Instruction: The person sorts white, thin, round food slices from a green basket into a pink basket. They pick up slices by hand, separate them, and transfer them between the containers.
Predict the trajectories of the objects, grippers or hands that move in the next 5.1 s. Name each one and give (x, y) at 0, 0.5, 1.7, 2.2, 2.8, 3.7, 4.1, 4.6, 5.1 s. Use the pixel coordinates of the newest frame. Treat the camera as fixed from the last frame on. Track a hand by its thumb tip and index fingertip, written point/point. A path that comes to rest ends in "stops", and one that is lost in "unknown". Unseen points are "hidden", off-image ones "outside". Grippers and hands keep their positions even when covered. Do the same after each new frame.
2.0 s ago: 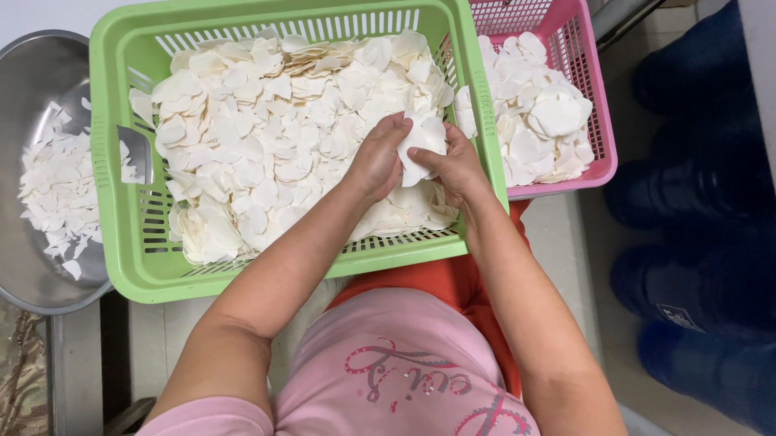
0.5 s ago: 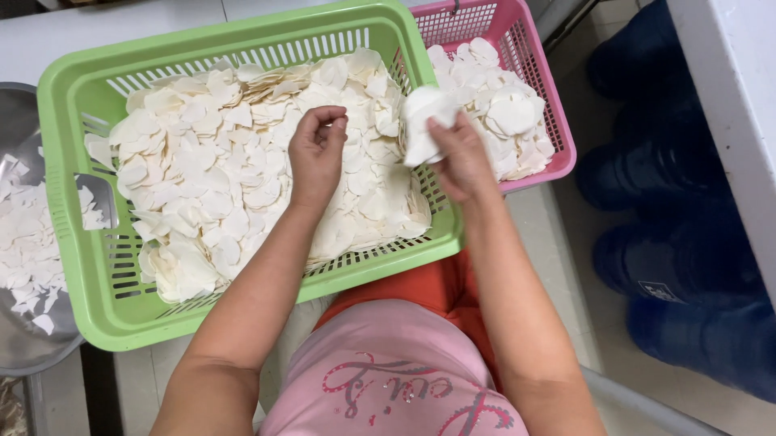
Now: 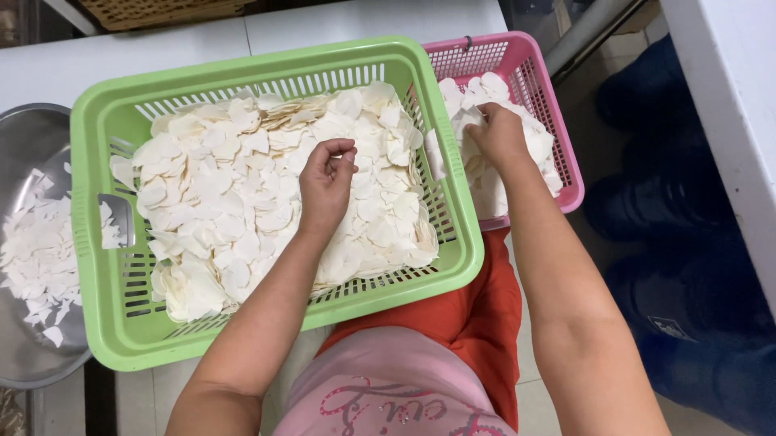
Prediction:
pink plastic basket: (495, 131) (499, 125) (527, 129) (524, 122) (512, 144) stops
small bunch of white slices: hidden hidden hidden hidden hidden hidden (354, 144) (391, 173) (381, 186)
left hand: (348, 155)/(349, 143) (349, 148)/(349, 135) (353, 154)/(355, 144) (351, 152)/(353, 141) (334, 145)/(332, 134) (321, 157)/(338, 127) (363, 162)/(360, 147) (362, 164)/(375, 158) (381, 183)/(374, 167)
right hand: (468, 129)/(480, 105) (488, 203)/(535, 205) (510, 189)/(538, 219) (543, 171)/(581, 160) (568, 154)/(579, 108) (390, 176)/(394, 156) (389, 174)/(394, 151) (403, 170)/(410, 153) (391, 174)/(391, 171)

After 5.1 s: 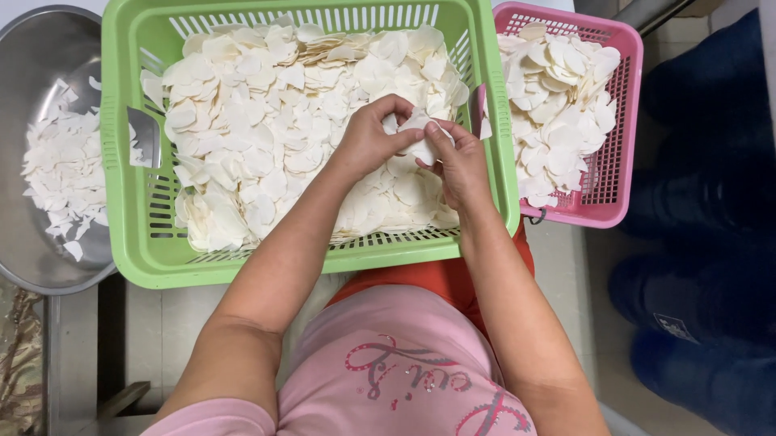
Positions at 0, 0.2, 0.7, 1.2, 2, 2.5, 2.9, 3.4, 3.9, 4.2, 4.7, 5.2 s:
small bunch of white slices: (420, 136) (418, 131) (448, 139) (568, 134) hidden hidden hidden hidden hidden hidden hidden hidden
thick handful of white slices: hidden hidden hidden hidden hidden (365, 58) (419, 119) (416, 126) (433, 130) (434, 129) (434, 127) (435, 136)
left hand: (421, 132)/(416, 114) (410, 119)/(408, 112) (434, 130)/(449, 108) (297, 62)/(316, 25) (319, 58)/(332, 39) (362, 79)/(353, 41) (406, 105)/(414, 98) (414, 137)/(418, 99) (400, 122)/(419, 94) (410, 123)/(415, 93) (393, 99)/(406, 85) (406, 108)/(405, 100)
right hand: (432, 124)/(431, 122) (442, 122)/(432, 120) (472, 112)/(441, 113) (574, 136)/(591, 124) (535, 118)/(552, 94) (445, 129)/(453, 105) (435, 135)/(446, 110) (434, 129)/(441, 110) (460, 121)/(442, 100) (475, 126)/(445, 100) (470, 123)/(443, 104) (461, 126)/(436, 110)

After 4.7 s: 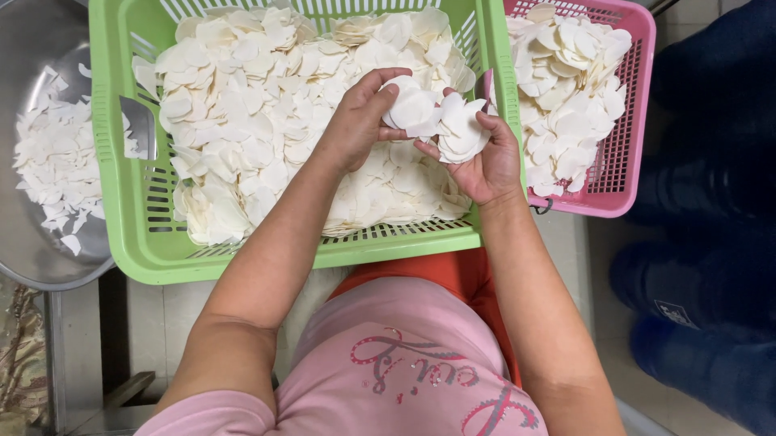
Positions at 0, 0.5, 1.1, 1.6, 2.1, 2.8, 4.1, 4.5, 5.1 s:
thick handful of white slices: (439, 119) (440, 128) (445, 133) (512, 119) (578, 146) hidden hidden hidden hidden
small stack of white slices: hidden hidden hidden hidden hidden hidden (378, 143) (413, 123) (425, 117)
left hand: (396, 89)/(410, 75) (409, 99)/(408, 90) (422, 107)/(432, 89) (407, 154)/(412, 150) (392, 170)/(391, 175) (55, 83)/(66, 62) (365, 140)/(361, 143) (378, 129)/(396, 116) (400, 121)/(403, 110)
right hand: (477, 114)/(448, 94) (468, 118)/(441, 100) (448, 126)/(435, 108) (525, 108)/(515, 83) (594, 137)/(584, 122) (587, 117)/(610, 92) (411, 131)/(394, 131) (434, 130)/(428, 106) (441, 128)/(441, 102)

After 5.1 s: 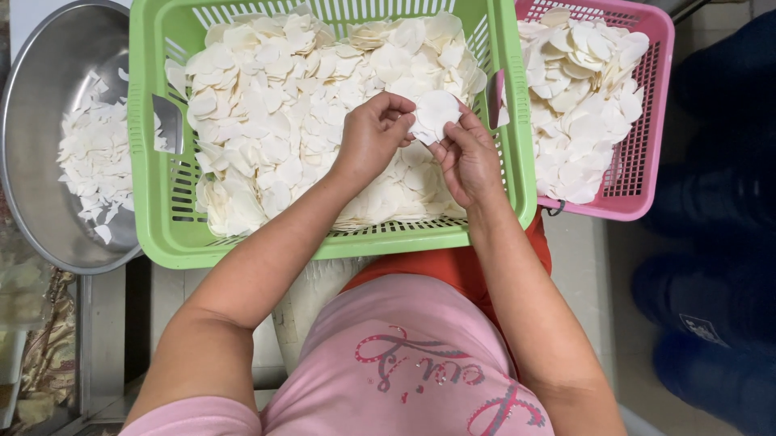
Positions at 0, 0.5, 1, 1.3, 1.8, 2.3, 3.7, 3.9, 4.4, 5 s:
small stack of white slices: (434, 116) (439, 115) (564, 111) (578, 147) hidden hidden hidden hidden hidden hidden
left hand: (409, 118)/(412, 108) (372, 109)/(371, 99) (142, 75)/(130, 49) (318, 114)/(337, 112) (316, 135)/(342, 112) (314, 133)/(336, 133) (436, 121)/(439, 104) (433, 98)/(433, 101) (444, 114)/(440, 112) (446, 111)/(446, 111)
right hand: (450, 128)/(451, 103) (455, 131)/(456, 105) (570, 118)/(588, 101) (594, 137)/(615, 121) (500, 114)/(506, 86) (480, 125)/(476, 107) (447, 130)/(452, 104) (453, 131)/(457, 104) (464, 129)/(457, 103) (473, 128)/(464, 107)

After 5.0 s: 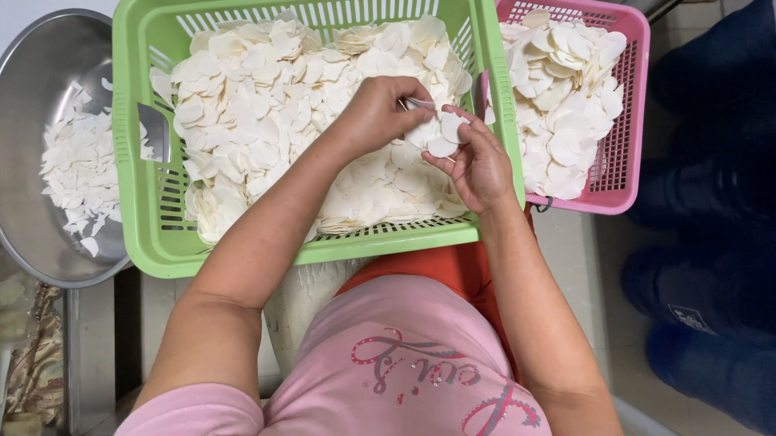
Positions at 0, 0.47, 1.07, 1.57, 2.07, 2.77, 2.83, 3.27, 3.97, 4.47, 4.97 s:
small bunch of white slices: (439, 132) (533, 104) (574, 111) hidden hidden hidden hidden hidden hidden hidden hidden
handful of white slices: hidden hidden hidden hidden hidden (432, 101) (431, 105) (434, 114) (440, 116) (448, 113) (447, 114)
white slice fragment: (420, 103) (169, 49) hidden hidden hidden hidden hidden hidden hidden hidden hidden
left hand: (432, 113)/(432, 113) (184, 51)/(184, 44) (223, 56)/(234, 29) (333, 51)/(353, 26) (341, 56)/(352, 33) (410, 102)/(421, 83) (412, 101)/(420, 88) (417, 113)/(414, 95) (410, 104)/(421, 102) (436, 127)/(430, 98) (412, 113)/(417, 88)
right hand: (460, 129)/(449, 108) (532, 114)/(549, 84) (564, 105)/(586, 79) (459, 122)/(456, 104) (459, 118)/(455, 102) (450, 115)/(453, 96) (448, 118)/(455, 99) (462, 114)/(460, 105) (462, 117)/(455, 111) (443, 122)/(460, 105) (447, 125)/(459, 106)

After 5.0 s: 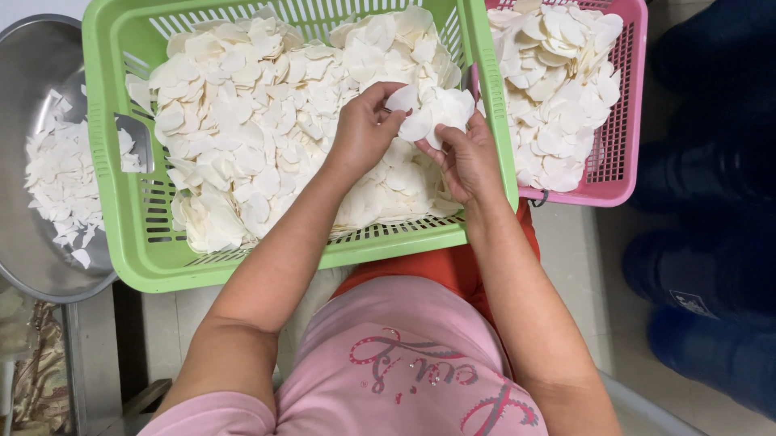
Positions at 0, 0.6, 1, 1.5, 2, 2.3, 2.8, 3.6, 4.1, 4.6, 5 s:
handful of white slices: (436, 115) (436, 120) (424, 126) (446, 113) (569, 119) hidden hidden hidden hidden hidden hidden
white slice fragment: hidden hidden (403, 105) (359, 65) hidden hidden hidden hidden hidden hidden hidden
white round slice: hidden hidden hidden hidden hidden hidden hidden (351, 99) (420, 116) (437, 117) (448, 111)
left hand: (400, 115)/(405, 89) (413, 127)/(415, 113) (415, 117)/(410, 107) (349, 70)/(342, 65) outside (110, 87)/(106, 66) (320, 143)/(315, 122) (356, 88)/(356, 82) (341, 114)/(314, 88) (315, 113)/(326, 92) (353, 104)/(368, 100)
right hand: (437, 126)/(449, 105) (423, 145)/(440, 105) (419, 136)/(428, 103) (446, 126)/(457, 83) (568, 121)/(582, 109) (565, 108)/(593, 86) (442, 130)/(437, 114) (404, 131)/(408, 104) (424, 117)/(431, 98) (442, 117)/(446, 98) (441, 114)/(452, 97)

